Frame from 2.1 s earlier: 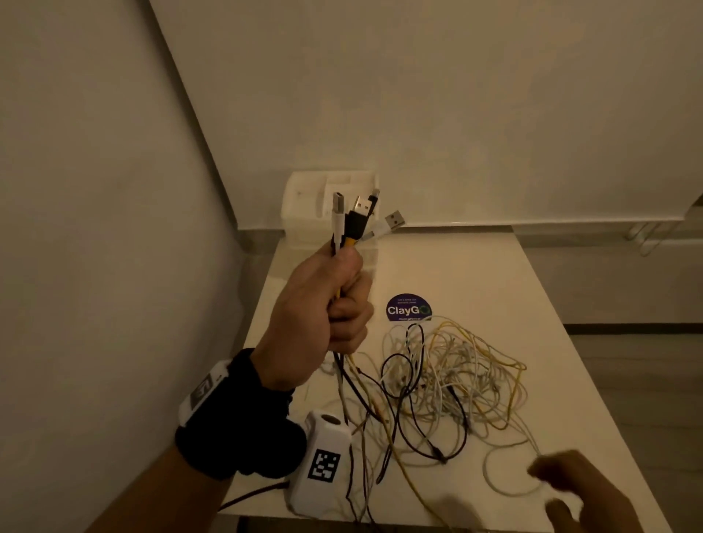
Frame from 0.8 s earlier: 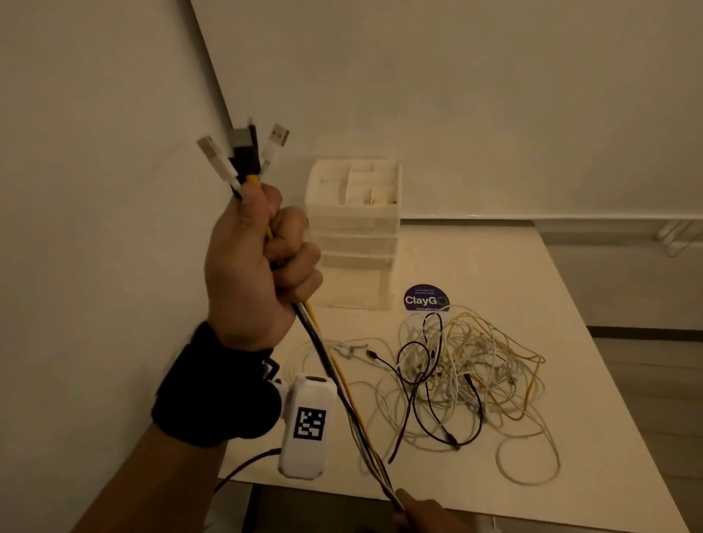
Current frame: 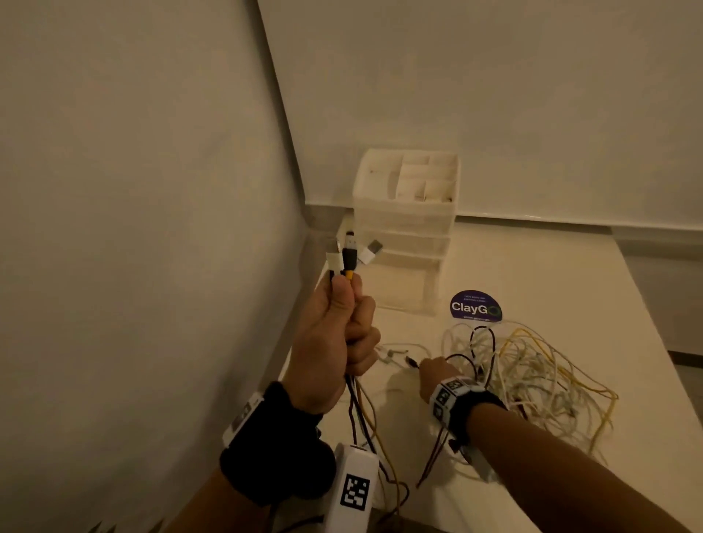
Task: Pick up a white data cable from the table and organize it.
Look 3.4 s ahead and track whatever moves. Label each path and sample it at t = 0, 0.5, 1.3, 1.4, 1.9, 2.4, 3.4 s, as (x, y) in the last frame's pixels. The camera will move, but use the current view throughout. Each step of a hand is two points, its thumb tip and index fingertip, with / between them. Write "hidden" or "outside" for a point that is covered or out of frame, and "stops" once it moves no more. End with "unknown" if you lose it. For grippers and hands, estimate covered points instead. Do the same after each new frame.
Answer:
bundle of data cables: (355, 390) (376, 374) (533, 378) (539, 377) (533, 350) (472, 386) (438, 346)
black data cable: (417, 366) (451, 381) (579, 298) (573, 314) (581, 302) (582, 354) (547, 253)
left hand: (342, 273)/(355, 306) (368, 264)/(382, 298) (554, 249)/(561, 279) (574, 242)/(566, 277) (512, 213)/(539, 267) (601, 330)/(590, 306) (480, 222)/(467, 242)
right hand: (423, 375)/(424, 371) (465, 328)/(469, 339) (578, 292)/(570, 309) (572, 295)/(570, 315) (551, 327)/(540, 353) (586, 314)/(620, 368) (613, 352)/(629, 404)

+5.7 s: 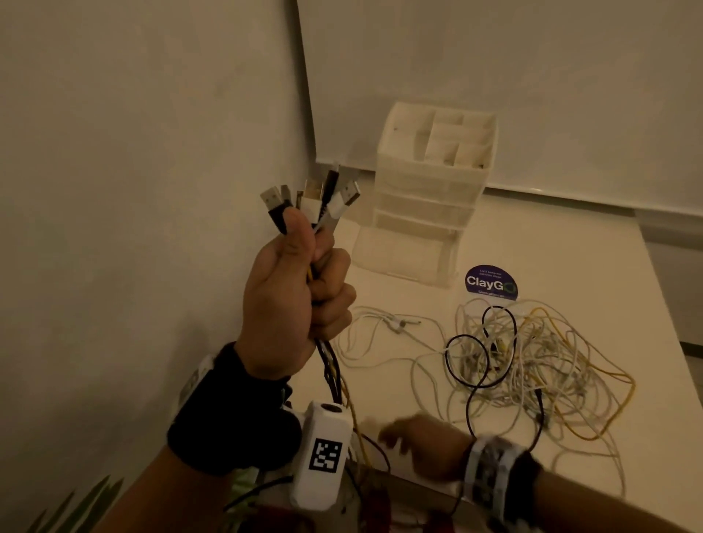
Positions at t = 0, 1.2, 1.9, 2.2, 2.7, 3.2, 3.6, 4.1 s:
bundle of data cables: hidden (370, 299) (572, 347) (585, 356) (566, 291) (559, 353) (495, 282) (566, 350)
white data cable: (423, 341) (418, 280) (608, 256) (591, 262) (576, 312) (649, 261) (557, 236) (640, 292)

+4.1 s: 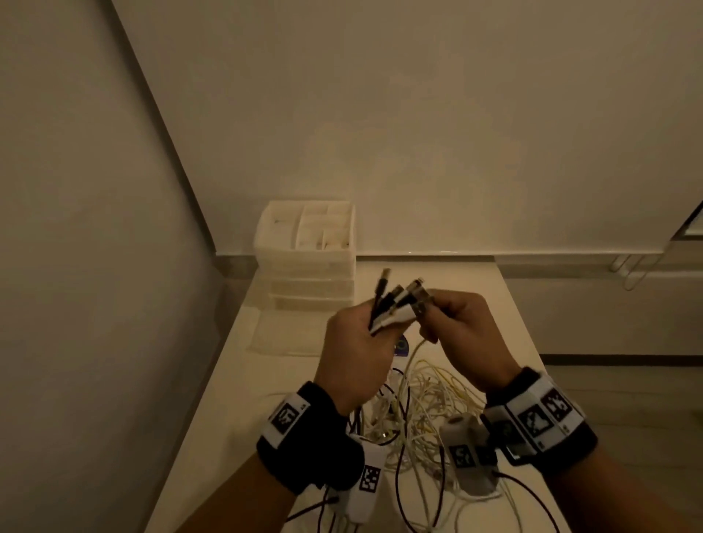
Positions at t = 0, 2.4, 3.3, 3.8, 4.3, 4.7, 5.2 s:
bundle of data cables: (356, 420) hidden (217, 486) (161, 481) outside (242, 531) (218, 449)

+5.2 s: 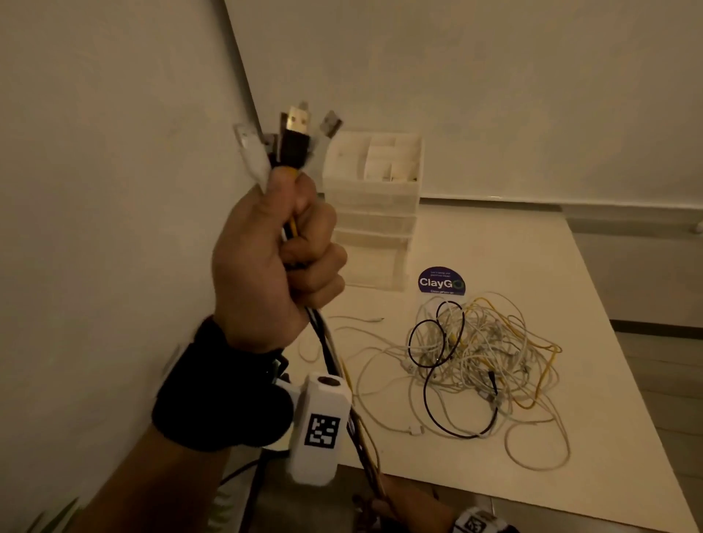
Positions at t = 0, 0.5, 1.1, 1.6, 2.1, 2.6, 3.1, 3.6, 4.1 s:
bundle of data cables: (323, 333) (313, 357) (348, 327) (421, 311) (444, 298) (387, 224) (424, 284) (409, 232) (419, 290)
white data cable: (368, 412) (368, 412) (403, 389) (522, 230) (523, 202) (467, 217) (541, 169) (503, 147) (529, 185)
left hand: (276, 169)/(289, 217) (296, 213)/(301, 253) (349, 208)/(347, 237) (468, 210)/(450, 232) (448, 170)/(457, 218) (378, 88)/(382, 143) (487, 208)/(494, 202) (413, 115)/(412, 135) (478, 207)/(480, 210)
right hand: outside/(507, 513) (398, 428)/(382, 410) (400, 369)/(376, 368) (468, 277)/(461, 313) (472, 269)/(464, 305) (469, 289)/(476, 315) (517, 214)/(505, 241) (475, 265)/(467, 289) (498, 206)/(490, 233)

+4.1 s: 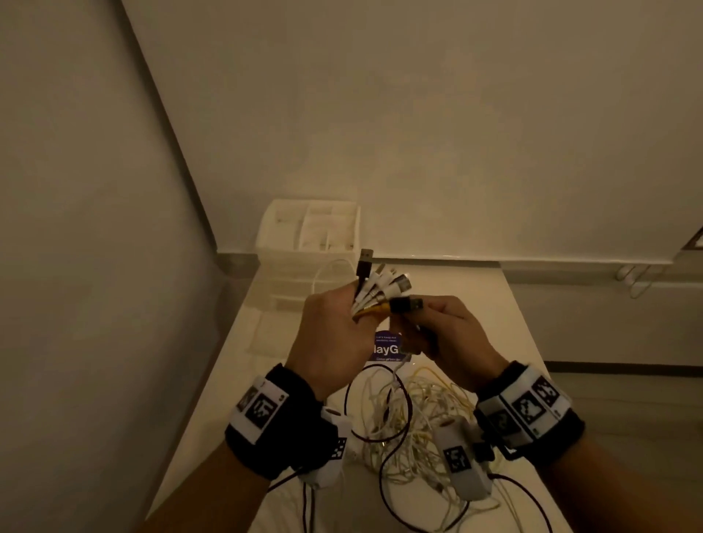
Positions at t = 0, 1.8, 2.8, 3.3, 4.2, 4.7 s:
bundle of data cables: (325, 402) (248, 486) (185, 481) (191, 491) (155, 463) (218, 443)
white data cable: (390, 327) outside hidden hidden hidden hidden
white data cable: (185, 493) (185, 493) (185, 493) (185, 493) (250, 381) (273, 350)
left hand: (386, 302)/(387, 307) (265, 339)/(252, 379) (112, 360)/(105, 423) (139, 373)/(129, 416) (148, 357)/(146, 380) (258, 345)/(252, 347)
right hand: (402, 304)/(397, 332) outside/(495, 508) outside outside (312, 377)/(314, 376) (326, 335)/(329, 343)

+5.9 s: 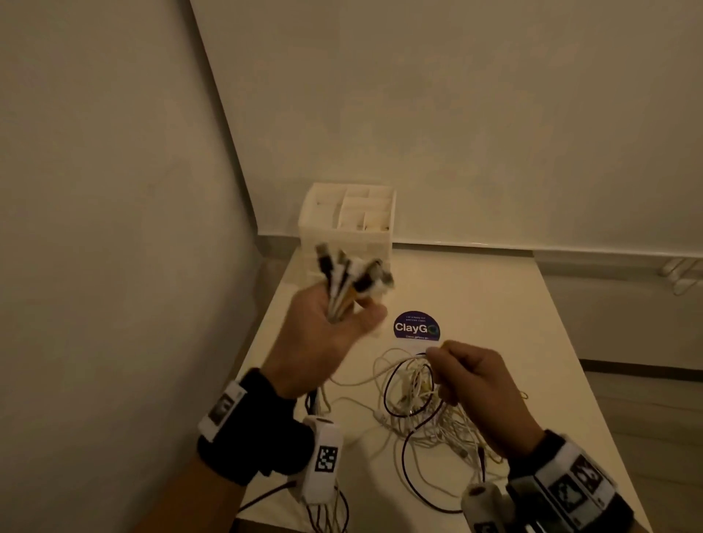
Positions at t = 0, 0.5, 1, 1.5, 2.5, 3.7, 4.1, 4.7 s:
bundle of data cables: (314, 401) (356, 404) (320, 369) (376, 382) (370, 379) (322, 375) (346, 439) (319, 432)
white data cable: (373, 374) (422, 314) (375, 300) (444, 294) (445, 286) (366, 439) hidden hidden
left hand: (379, 308)/(372, 315) (407, 300)/(413, 308) (319, 249)/(317, 248) (422, 283)/(426, 265) (416, 286)/(422, 284) (344, 262)/(319, 304) (378, 329)/(357, 376) (298, 313)/(290, 355)
right hand: (428, 349)/(442, 386) (433, 316)/(418, 354) (430, 343)/(430, 372) (452, 299)/(437, 328) (449, 300)/(434, 330) unknown

